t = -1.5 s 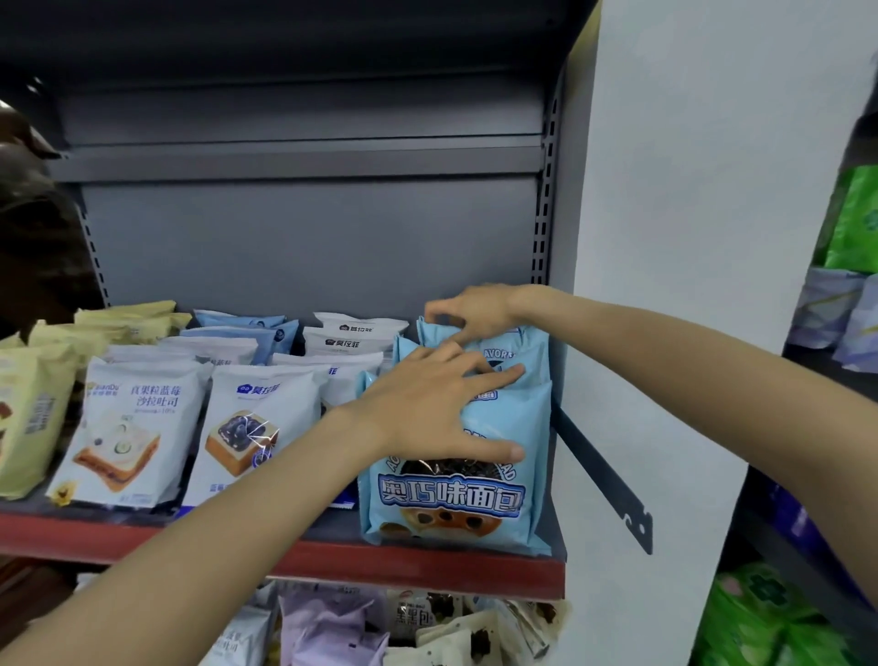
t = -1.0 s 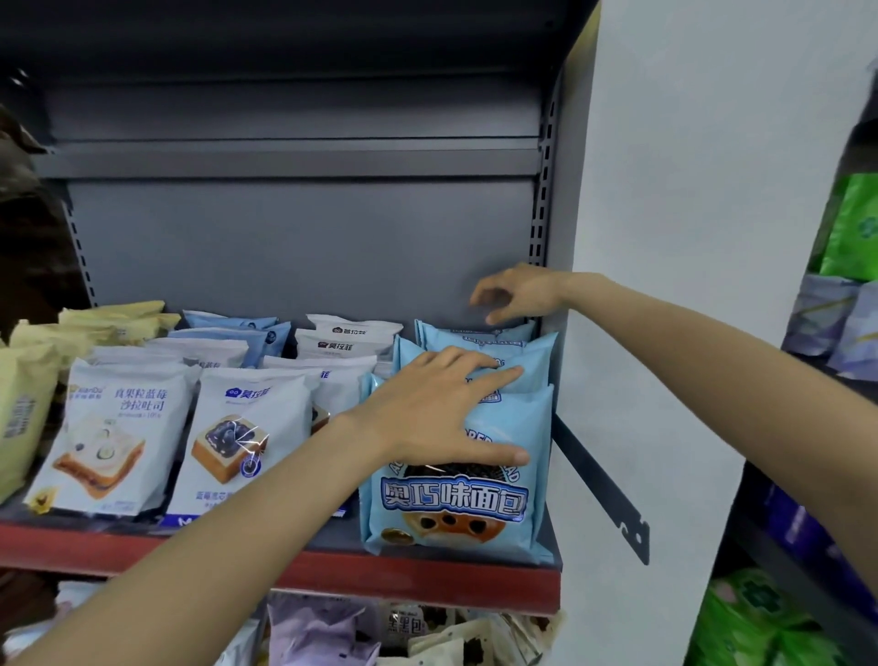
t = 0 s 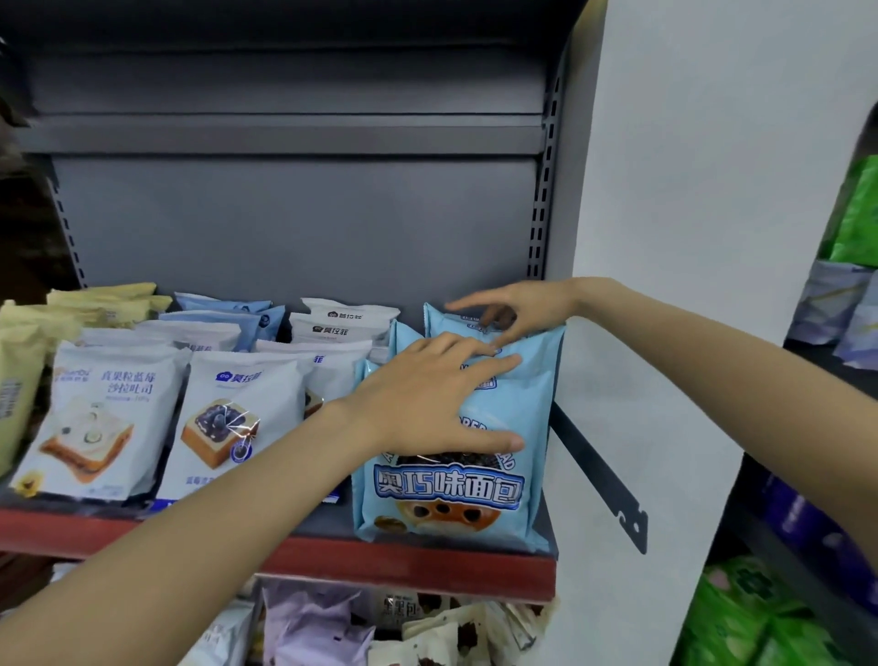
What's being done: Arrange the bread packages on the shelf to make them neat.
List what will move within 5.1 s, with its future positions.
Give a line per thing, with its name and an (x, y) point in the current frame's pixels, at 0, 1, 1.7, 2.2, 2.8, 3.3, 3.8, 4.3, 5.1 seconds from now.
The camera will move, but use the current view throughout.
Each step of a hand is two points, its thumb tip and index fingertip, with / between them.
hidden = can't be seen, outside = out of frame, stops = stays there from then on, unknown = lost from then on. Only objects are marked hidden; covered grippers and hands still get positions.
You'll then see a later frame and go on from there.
light blue chocolate bread package: (450, 456) (472, 467) (460, 461) (466, 461) (476, 461) (476, 464) (458, 469) stops
white Molafei blueberry bread package: (233, 428) (233, 428) (233, 428) (233, 428) (233, 428) (233, 428) (233, 428) (237, 430) (287, 413)
left hand: (522, 437)/(523, 344) (528, 389)/(515, 338) (457, 461)/(371, 318) (480, 464)/(469, 340) (488, 455)/(476, 344) (492, 458)/(485, 344) (207, 420)/(193, 369) (247, 449)/(202, 362) (287, 458)/(241, 337)
right hand: (485, 353)/(445, 309) (575, 297)/(556, 252) (496, 472)/(538, 339) (489, 335)/(463, 309) (506, 322)/(482, 308) (473, 291)/(453, 310) (347, 403)/(318, 362) (215, 447)/(317, 352) (272, 417)/(361, 328)

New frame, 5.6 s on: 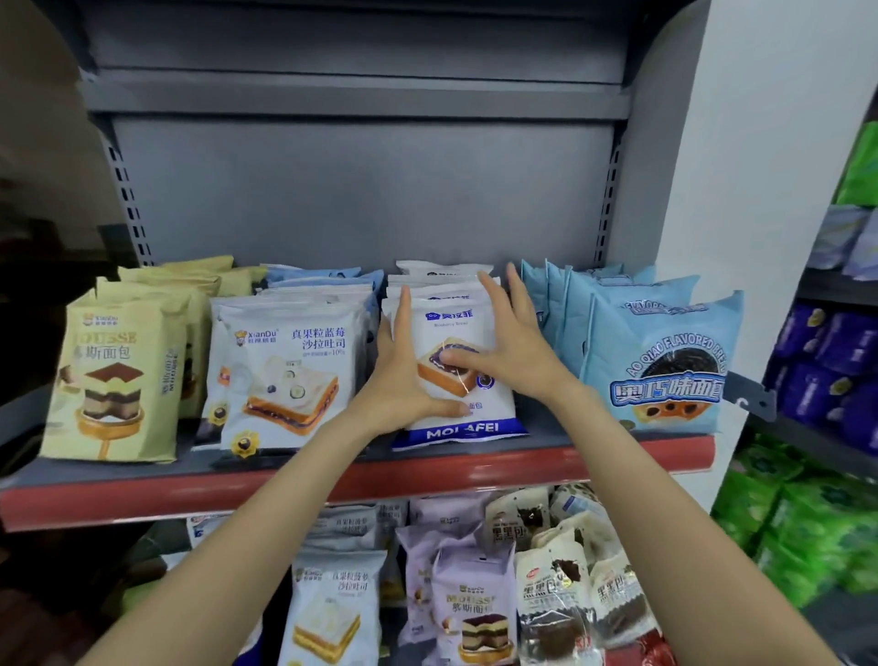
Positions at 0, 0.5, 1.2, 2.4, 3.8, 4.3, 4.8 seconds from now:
left hand: (472, 406)/(401, 284) (475, 412)/(415, 296) (466, 411)/(428, 291) (473, 401)/(430, 296) (437, 242)/(418, 242) (434, 241)/(418, 218) (451, 417)/(402, 312)
right hand: (441, 351)/(483, 270) (437, 265)/(442, 269) (456, 254)/(447, 257) (417, 286)/(413, 288) (482, 218)/(474, 243) (487, 217)/(479, 221) (440, 365)/(485, 293)

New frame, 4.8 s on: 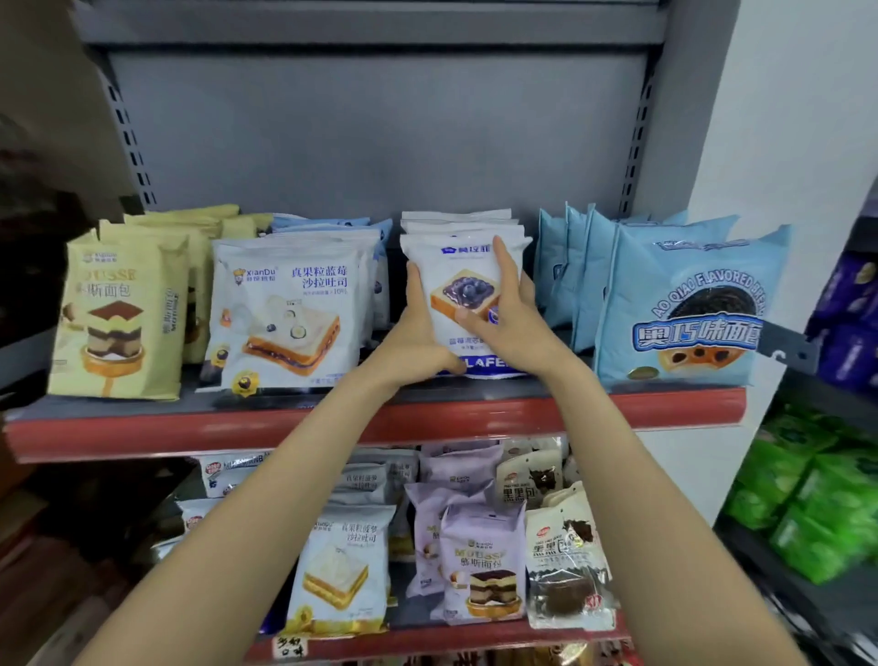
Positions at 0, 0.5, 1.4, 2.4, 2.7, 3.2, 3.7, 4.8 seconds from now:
white XianDu blueberry toast package: (294, 319) (294, 319) (294, 319) (298, 308) (322, 304) (319, 299) (324, 301) (327, 321)
left hand: (460, 365)/(409, 255) (458, 341)/(445, 231) (438, 340)/(427, 247) (296, 363)/(222, 253) (330, 351)/(248, 239) (320, 338)/(226, 235) (325, 328)/(251, 229) (288, 190)/(302, 178)
right hand: (448, 309)/(498, 234) (492, 335)/(504, 230) (489, 339)/(507, 240) (302, 360)/(331, 263) (330, 352)/(336, 243) (307, 344)/(333, 242) (318, 355)/(330, 246) (361, 200)/(346, 203)

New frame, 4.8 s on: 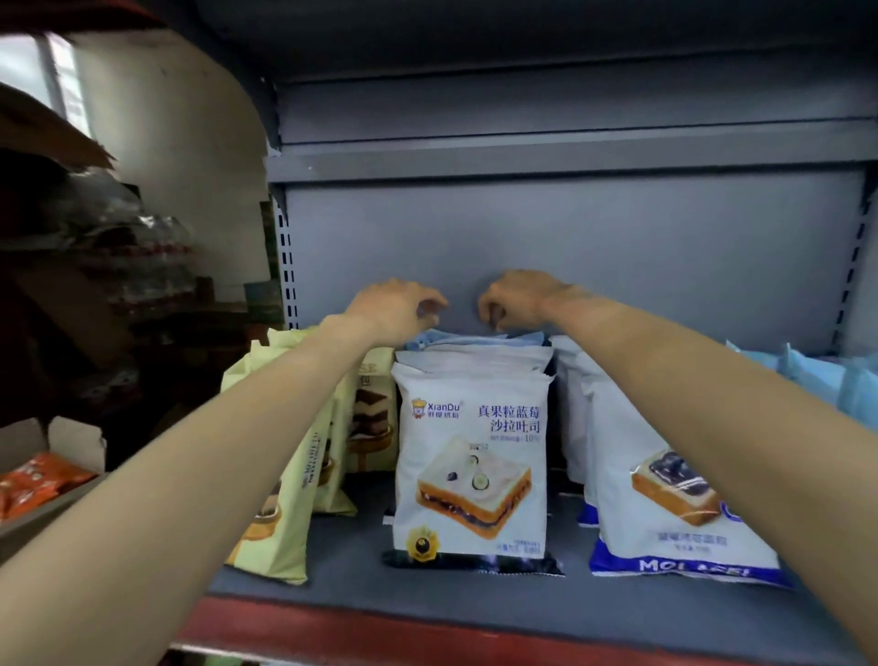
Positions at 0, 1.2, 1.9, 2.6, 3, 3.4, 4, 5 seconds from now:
white XianDu blueberry toast package: (472, 467) (472, 467) (481, 475) (483, 475) (484, 451) (480, 449) (482, 452) (461, 460)
yellow mousse bread package: (274, 488) (274, 488) (274, 488) (274, 488) (274, 488) (274, 488) (274, 488) (251, 452)
left hand: (434, 314)/(446, 300) (443, 302)/(446, 305) (521, 451)/(508, 368) (501, 523)/(391, 373) (480, 525)/(416, 371) (483, 532)/(404, 372) (465, 532)/(401, 389) (236, 505)/(200, 373)
right hand: (502, 321)/(483, 322) (532, 315)/(519, 314) (519, 333)/(512, 332) (530, 455)/(554, 374) (494, 527)/(513, 387) (465, 531)/(512, 377) (500, 549)/(506, 408) (222, 511)/(315, 393)

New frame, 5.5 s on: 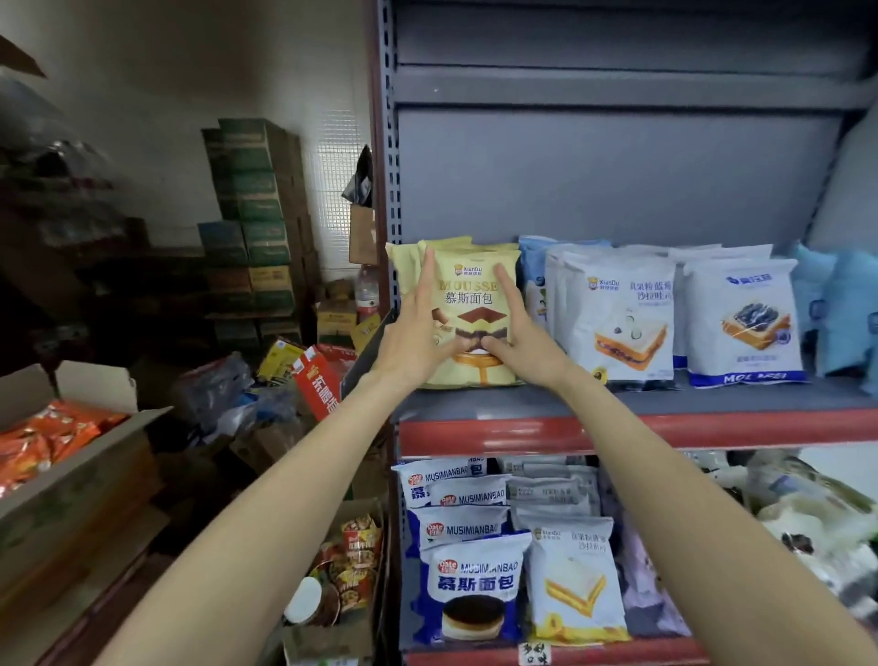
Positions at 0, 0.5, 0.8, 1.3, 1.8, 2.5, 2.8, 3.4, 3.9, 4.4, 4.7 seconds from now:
left hand: (473, 337)/(427, 244) (449, 295)/(401, 222) (442, 327)/(401, 240) (431, 295)/(375, 240) (456, 284)/(408, 234) (445, 344)/(405, 247) (442, 339)/(393, 271) (408, 385)/(428, 391) outside (448, 618)/(403, 566) (457, 579)/(413, 536)
right hand: (489, 339)/(496, 269) (462, 295)/(511, 242) (459, 290)/(508, 248) (462, 307)/(510, 243) (458, 331)/(500, 241) (454, 355)/(490, 253) (455, 364)/(487, 262) (551, 402)/(550, 391) outside (509, 629)/(526, 567) (474, 584)/(497, 524)

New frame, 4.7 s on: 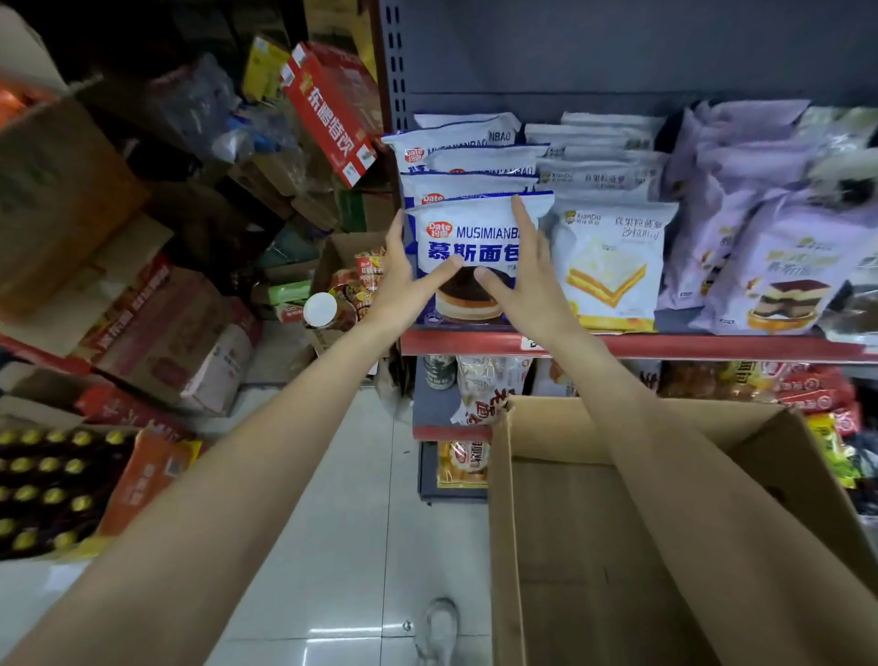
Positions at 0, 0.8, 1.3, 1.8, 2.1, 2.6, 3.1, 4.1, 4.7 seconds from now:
blue and white Musimianbao package: (446, 143) (446, 143) (442, 147) (437, 145) (446, 142) (459, 147) (461, 145) (443, 137) (467, 140)
left hand: (457, 257)/(404, 213) (466, 250)/(434, 158) (472, 268)/(451, 185) (480, 250)/(449, 187) (493, 205)/(459, 152) (492, 216)/(465, 164) (492, 217)/(471, 166) (467, 169)/(454, 143) (549, 186)/(555, 171)
right hand: (478, 263)/(517, 196) (516, 155)/(514, 126) (495, 152)/(487, 153) (473, 151)/(466, 143) (484, 134)/(461, 120) (502, 145)/(473, 142) (479, 118)/(483, 140) (465, 135)/(455, 119) (611, 198)/(592, 183)

